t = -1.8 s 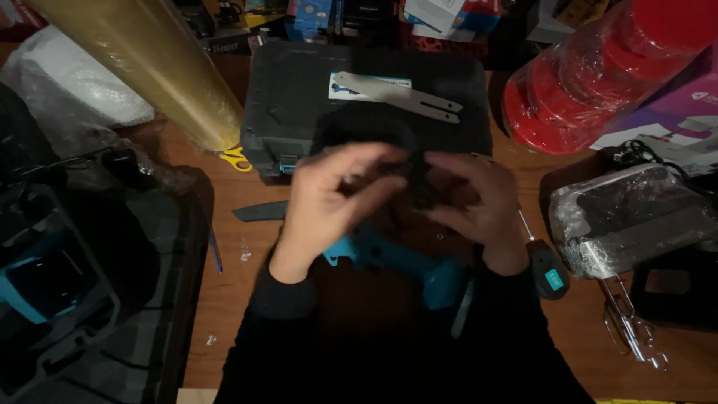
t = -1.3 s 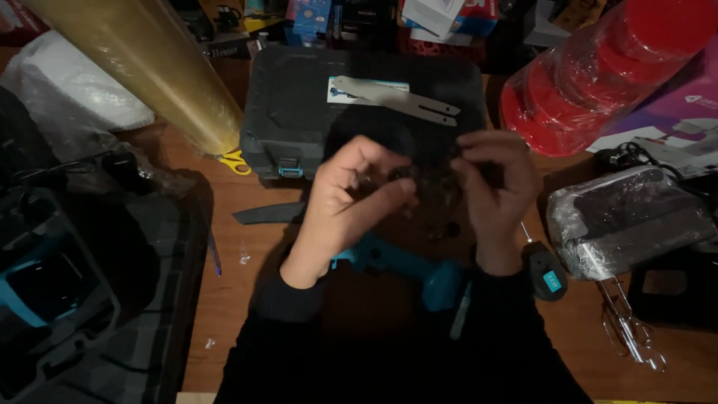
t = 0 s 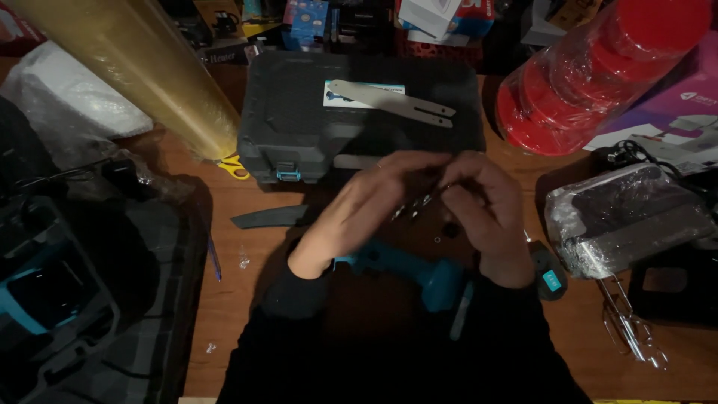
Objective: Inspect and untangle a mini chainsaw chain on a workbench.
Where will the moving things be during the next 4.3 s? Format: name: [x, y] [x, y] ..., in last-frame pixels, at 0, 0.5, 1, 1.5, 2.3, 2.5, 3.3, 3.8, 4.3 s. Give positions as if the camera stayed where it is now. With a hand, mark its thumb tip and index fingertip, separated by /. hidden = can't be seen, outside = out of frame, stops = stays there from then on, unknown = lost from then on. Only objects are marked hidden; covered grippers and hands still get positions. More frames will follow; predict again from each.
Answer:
metal chainsaw chain loop: [418, 200] [424, 217] [440, 228] [449, 234] [425, 231] [409, 226] [423, 228] stops
left hand: [402, 180]/[437, 157] [409, 215]/[424, 207] [417, 237]/[428, 225] [417, 251]/[424, 240] [412, 233]/[419, 223] [385, 213]/[382, 202] [405, 214]/[428, 202] [407, 208]/[426, 200] [411, 207]/[426, 196]
right hand: [448, 189]/[448, 185] [466, 191]/[462, 188] [485, 190]/[479, 185] [512, 190]/[493, 192] [462, 201]/[453, 189] [462, 200]/[453, 184] [476, 191]/[474, 190] [490, 182]/[485, 176] [511, 170]/[503, 167]

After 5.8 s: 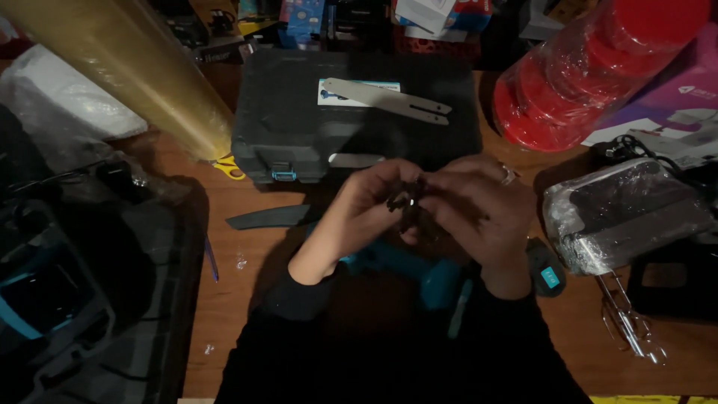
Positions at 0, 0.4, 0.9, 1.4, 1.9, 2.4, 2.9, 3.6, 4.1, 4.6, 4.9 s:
metal chainsaw chain loop: [408, 204] [413, 212] [408, 205] [407, 190] [421, 178] [423, 179] [407, 164] [417, 176] [422, 168] [428, 163] [432, 167]
left hand: [404, 204]/[423, 183] [412, 212]/[423, 206] [391, 223]/[410, 210] [376, 197]/[400, 189] [398, 189]/[396, 173] [401, 184]/[396, 174] [372, 152]/[378, 165] [395, 167]/[397, 168] [412, 184]/[389, 194] [405, 177]/[394, 150] [423, 189]/[415, 175]
right hand: [425, 195]/[434, 174] [446, 201]/[449, 193] [456, 205]/[453, 194] [454, 193]/[459, 187] [452, 181]/[458, 174] [436, 194]/[448, 173] [445, 174]/[443, 157] [437, 177]/[442, 153] [427, 189]/[441, 149] [444, 173]/[455, 154] [446, 169]/[458, 154]

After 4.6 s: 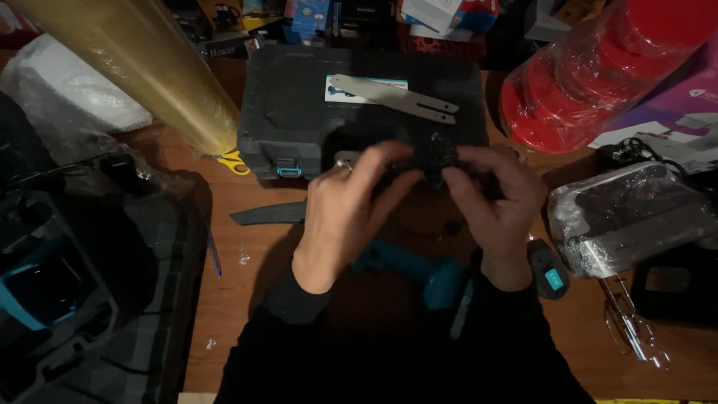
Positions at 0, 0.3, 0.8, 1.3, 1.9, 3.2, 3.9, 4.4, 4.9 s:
metal chainsaw chain loop: [434, 160] [438, 165] [434, 165] [432, 170] [441, 172] [411, 155] [397, 143] [393, 151] [373, 156]
left hand: [411, 175]/[401, 148] [429, 187]/[421, 172] [429, 187]/[418, 184] [434, 192]/[422, 172] [440, 192]/[432, 165] [398, 164]/[401, 164] [375, 142]/[389, 148] [348, 141]/[366, 163] [327, 133]/[344, 155]
right hand: [450, 171]/[461, 152] [452, 167]/[464, 152] [446, 173]/[457, 164] [441, 175]/[448, 166] [453, 177]/[463, 171] [429, 176]/[439, 160] [425, 168]/[435, 150] [429, 162]/[438, 146] [412, 200]/[419, 154]

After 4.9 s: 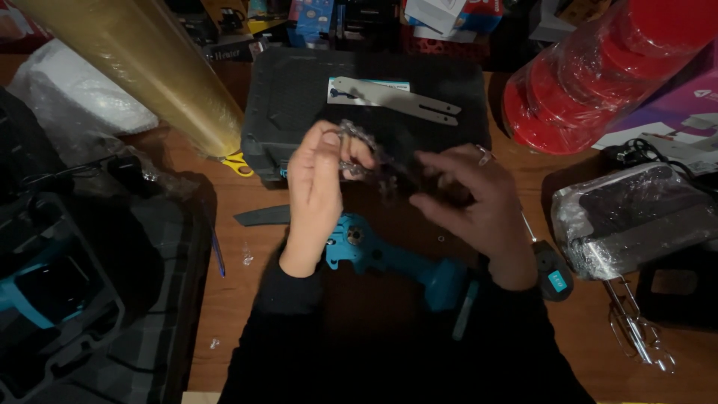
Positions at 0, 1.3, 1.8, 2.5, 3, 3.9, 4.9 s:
metal chainsaw chain loop: [376, 157] [351, 163] [356, 162] [383, 179] [389, 181] [435, 192] [457, 200]
left hand: [330, 134]/[347, 155] [287, 121]/[312, 142] [281, 121]/[306, 143] [322, 117]/[335, 142] [342, 119]/[344, 149] [393, 148]/[393, 173] [435, 199]/[429, 226]
right hand: [414, 201]/[421, 155] [416, 176]/[413, 158] [426, 169]/[438, 155] [440, 182]/[463, 171] [453, 189]/[473, 176] [544, 177]/[512, 164] [538, 133]/[496, 164]

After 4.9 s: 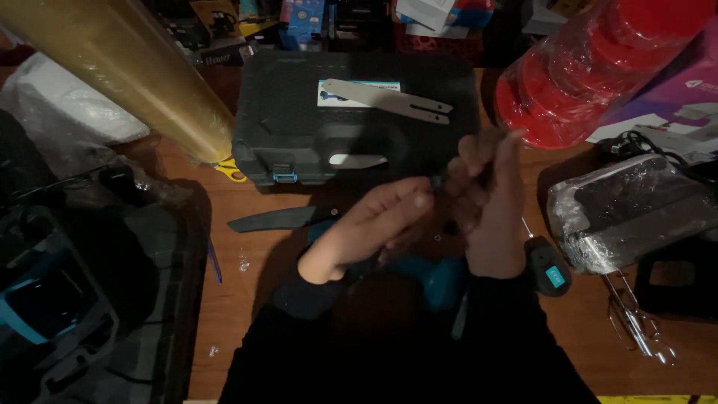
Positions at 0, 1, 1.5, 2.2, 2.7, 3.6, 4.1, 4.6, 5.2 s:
metal chainsaw chain loop: [445, 196] [401, 166] [397, 167] [367, 155] [382, 135] [372, 141] stops
left hand: [423, 196]/[419, 224] [366, 153]/[391, 166] [352, 146]/[360, 180] [273, 112]/[295, 144] [288, 123]/[294, 119] [271, 114]/[280, 111] [261, 110]/[268, 111] [259, 108]/[269, 112] [238, 104]/[250, 106]
right hand: [524, 129]/[484, 160] [497, 143]/[493, 152] [492, 140]/[487, 150] [462, 161]/[458, 149] [504, 121]/[498, 116] [474, 134]/[468, 128] [482, 136]/[475, 125] [509, 125]/[498, 123] [501, 134]/[484, 136]

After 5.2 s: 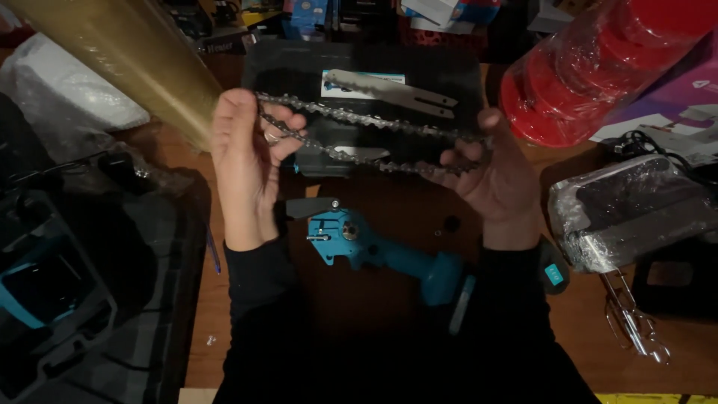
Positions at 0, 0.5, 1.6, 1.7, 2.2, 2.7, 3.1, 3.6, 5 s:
metal chainsaw chain loop: [376, 137] [406, 151] [431, 160] [428, 166] [403, 165] [407, 154] [413, 145] [420, 153] [392, 134]
left hand: [243, 94]/[255, 97] [276, 135]/[275, 129] [368, 168]/[376, 131] [371, 172]/[385, 135] [390, 188]/[401, 144] [402, 189]/[411, 128] [404, 190]/[395, 130] [383, 165]/[386, 134] [332, 125]/[329, 99]
right hand: [506, 129]/[490, 131] [558, 145]/[550, 132] [518, 168]/[538, 158] [515, 173]/[533, 172] [459, 221]/[427, 181] [433, 209]/[424, 195] [429, 196]/[425, 184] [454, 159]/[459, 146] [469, 149]/[468, 139]

